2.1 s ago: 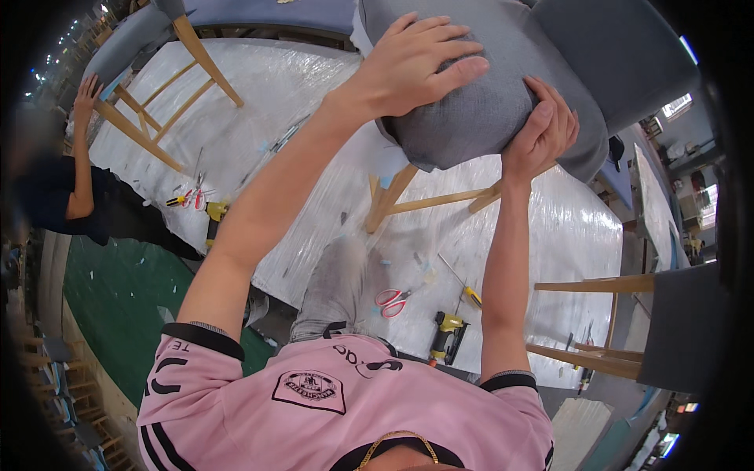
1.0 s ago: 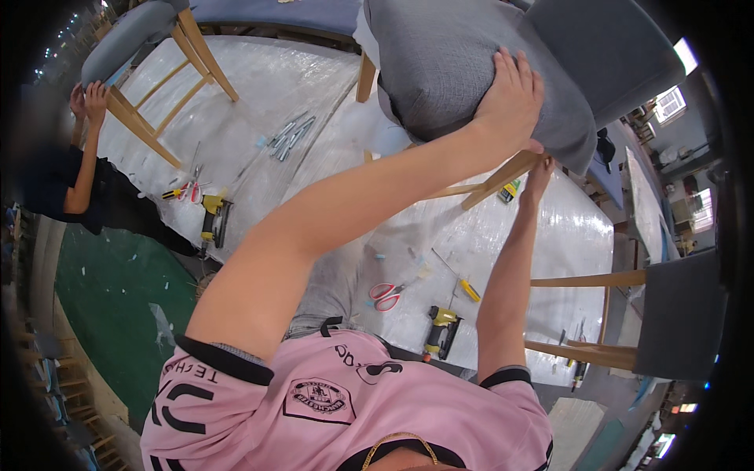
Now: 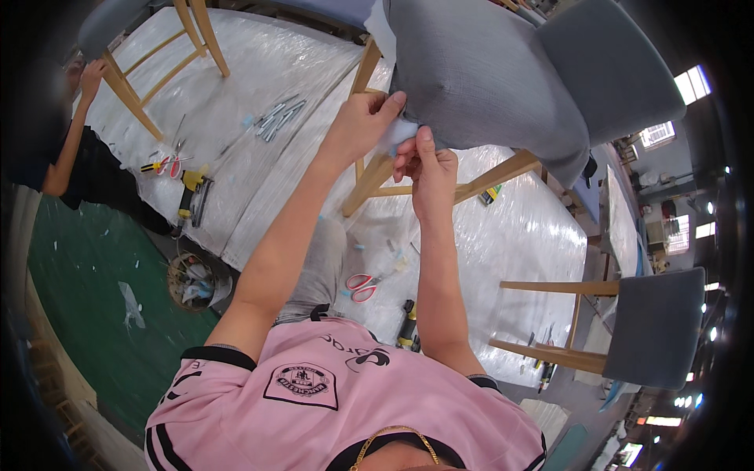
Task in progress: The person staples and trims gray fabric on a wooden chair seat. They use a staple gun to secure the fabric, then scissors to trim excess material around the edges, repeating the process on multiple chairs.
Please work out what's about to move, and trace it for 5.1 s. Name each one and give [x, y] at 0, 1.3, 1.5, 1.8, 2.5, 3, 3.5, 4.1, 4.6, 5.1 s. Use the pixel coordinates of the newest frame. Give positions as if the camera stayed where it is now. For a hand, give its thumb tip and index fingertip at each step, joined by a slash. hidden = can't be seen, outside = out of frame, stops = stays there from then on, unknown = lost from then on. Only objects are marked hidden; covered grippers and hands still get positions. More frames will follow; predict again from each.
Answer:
yellow-handled long metal tool: [443, 270] [443, 270] [443, 270] [443, 270] [443, 270] [443, 270] [449, 274] [514, 242] [502, 202] [505, 182]
gray seat fabric: [483, 82] [465, 89] [472, 86] [470, 92] [476, 94] [474, 97] [452, 89] [456, 93] [436, 91] [438, 90]
left hand: [402, 96]/[395, 120] [392, 119]/[395, 144] [393, 118]/[394, 140] [398, 103]/[397, 115] [406, 127]/[404, 118] [389, 126]/[393, 112] [352, 112]/[369, 104] [364, 128]/[366, 105] [367, 115]/[372, 95] [361, 119]/[370, 110]
right hand: [429, 126]/[399, 154] [422, 166]/[405, 182] [413, 163]/[401, 183] [406, 145]/[389, 178] [408, 144]/[388, 175] [426, 268]/[437, 262] [432, 280]/[433, 277] [436, 249]/[437, 241] [430, 205]/[429, 201] [443, 184]/[433, 186]

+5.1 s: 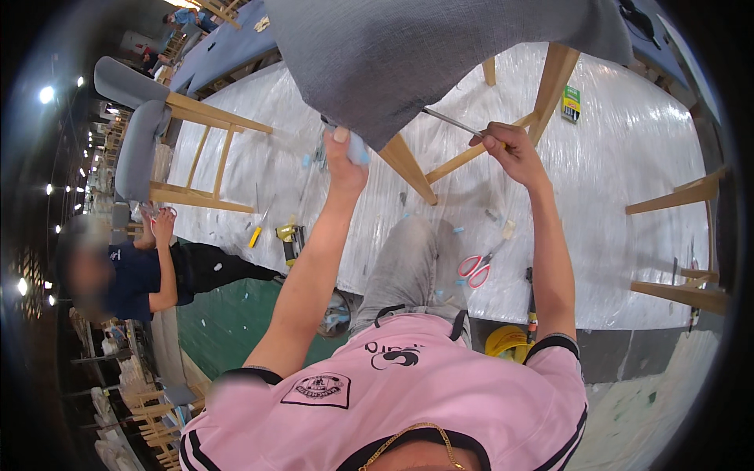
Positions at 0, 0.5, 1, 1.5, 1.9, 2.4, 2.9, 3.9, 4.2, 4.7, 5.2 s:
yellow-handled long metal tool: [464, 127] [468, 119] [456, 128] [452, 119] [423, 105] hidden hidden hidden hidden hidden [505, 192]
gray seat fabric: [395, 47] [397, 55] [392, 65] [405, 65] [420, 55] [432, 47] [427, 50] [418, 46] [423, 44] stops
left hand: [339, 133]/[350, 114] [331, 134]/[345, 106] [330, 132]/[347, 104] [332, 129]/[351, 103] [342, 127]/[360, 103] [348, 120]/[371, 97] [354, 120]/[373, 99] [368, 118]/[377, 102] [366, 118]/[378, 102] [365, 120]/[375, 98] [387, 126]/[382, 102]
right hand: [479, 139]/[476, 144] [480, 133]/[480, 137] [462, 136]/[461, 138] [463, 126]/[462, 130] [455, 106]/[462, 107] [463, 97]/[483, 98] [460, 103]/[480, 103] [472, 110]/[488, 110] [466, 110]/[483, 112] [473, 95]/[495, 94] [514, 202]/[517, 215]

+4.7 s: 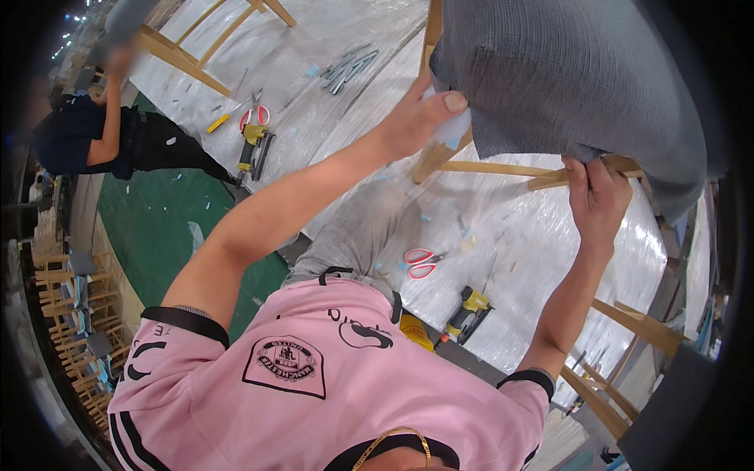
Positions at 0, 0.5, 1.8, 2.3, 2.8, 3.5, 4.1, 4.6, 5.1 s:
yellow-handled long metal tool: hidden [492, 218] hidden hidden [490, 248] [496, 247] [485, 266] stops
gray seat fabric: [560, 77] [563, 76] [604, 158] [610, 152] [537, 180] [545, 143] [612, 158] [620, 147] [615, 149]
left hand: [463, 98]/[463, 73] [478, 120]/[468, 83] [547, 217]/[534, 166] [540, 208]/[536, 181] [513, 200]/[512, 187] [503, 191]/[502, 171] [549, 206]/[553, 187] stops
right hand: [563, 155]/[575, 166] [490, 228]/[486, 239] [542, 236]/[502, 246] [547, 230]/[508, 248] [491, 246]/[485, 249] [503, 238]/[508, 240] [561, 246]/[581, 239] [565, 242]/[588, 234] [567, 236]/[589, 236]

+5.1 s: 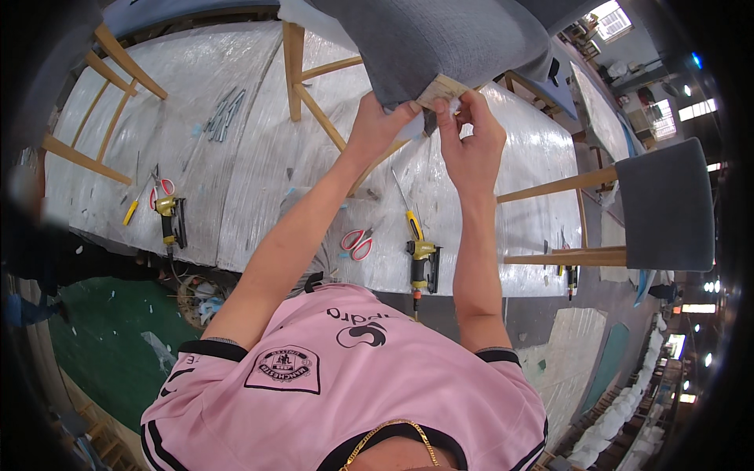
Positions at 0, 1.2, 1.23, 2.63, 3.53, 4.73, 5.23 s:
yellow and black staple gun: [422, 263] [432, 246] [434, 245] [508, 230] [430, 189] [397, 251] [405, 252]
gray seat fabric: [436, 41] [400, 35] [395, 38] [410, 32] [415, 43] [409, 24] [409, 24]
left hand: [415, 105]/[416, 98] [385, 105]/[376, 88] [384, 107]/[376, 89] [415, 109]/[411, 101] [424, 131]/[418, 120] [389, 60]/[408, 40] [406, 55]/[417, 23]
right hand: [436, 105]/[451, 97] [418, 255]/[432, 253] [420, 250]/[431, 249] [464, 229]/[451, 172] [356, 188]/[402, 158] [390, 250]/[402, 243] [410, 212]/[418, 207]

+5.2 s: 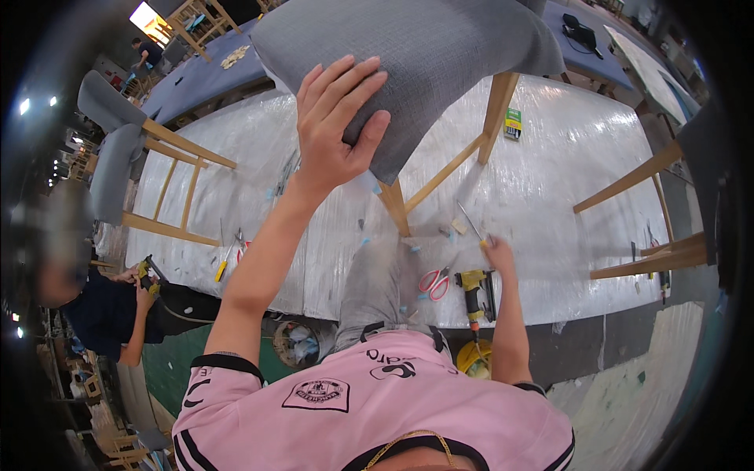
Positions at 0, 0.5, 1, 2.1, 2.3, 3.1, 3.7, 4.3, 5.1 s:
red and white scissors: [439, 279] [439, 279] [439, 279] [439, 279] [435, 282] [432, 253] [404, 187] [401, 187] [476, 173]
light blue foam scrap: hidden hidden hidden hidden hidden [328, 165] [319, 155] [325, 155] [342, 151]
gray seat fabric: [406, 59] [406, 59] [407, 72] [393, 87] [387, 83] [353, 129] stops
left hand: [384, 115]/[378, 77] [351, 179]/[347, 159] [345, 170]/[344, 151] [397, 142]/[333, 79] [376, 145]/[324, 69] [343, 169]/[356, 158] [355, 153]/[351, 158] [351, 151]/[352, 160] [323, 150]/[337, 152]
right hand: [484, 244]/[492, 236] [399, 181]/[407, 159] [392, 147]/[393, 142] [441, 174]/[443, 163] [430, 277]/[437, 269] [429, 265]/[437, 255] [388, 216]/[392, 171] [378, 200]/[383, 172] [417, 174]/[417, 158]

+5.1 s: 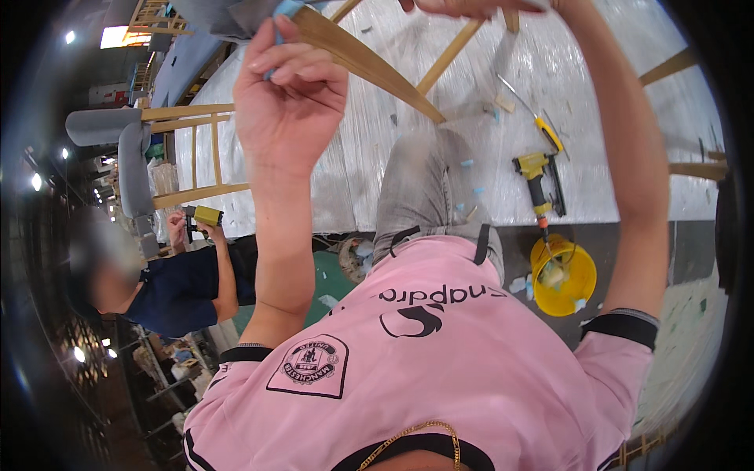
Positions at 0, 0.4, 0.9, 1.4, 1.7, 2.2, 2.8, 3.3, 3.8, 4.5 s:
red and white scissors: [507, 4] outside outside outside outside outside outside [494, 57] [492, 157] [576, 297]
light blue foam scrap: [283, 18] outside [281, 21] [289, 26] [291, 31] [293, 36] [289, 40] [330, 51] [471, 150] hidden
left hand: [259, 27]/[270, 21] outside [303, 9]/[323, 16] [327, 4]/[346, 15] [299, 16]/[344, 9] [304, 29]/[313, 21] [305, 33]/[314, 25] [325, 56]/[336, 54] [465, 156]/[464, 156] [303, 19]/outside
right hand: [409, 17]/[422, 6] outside outside outside outside outside [393, 2]/outside [482, 90]/[489, 61] [472, 160]/[480, 144] [586, 290]/[582, 293]

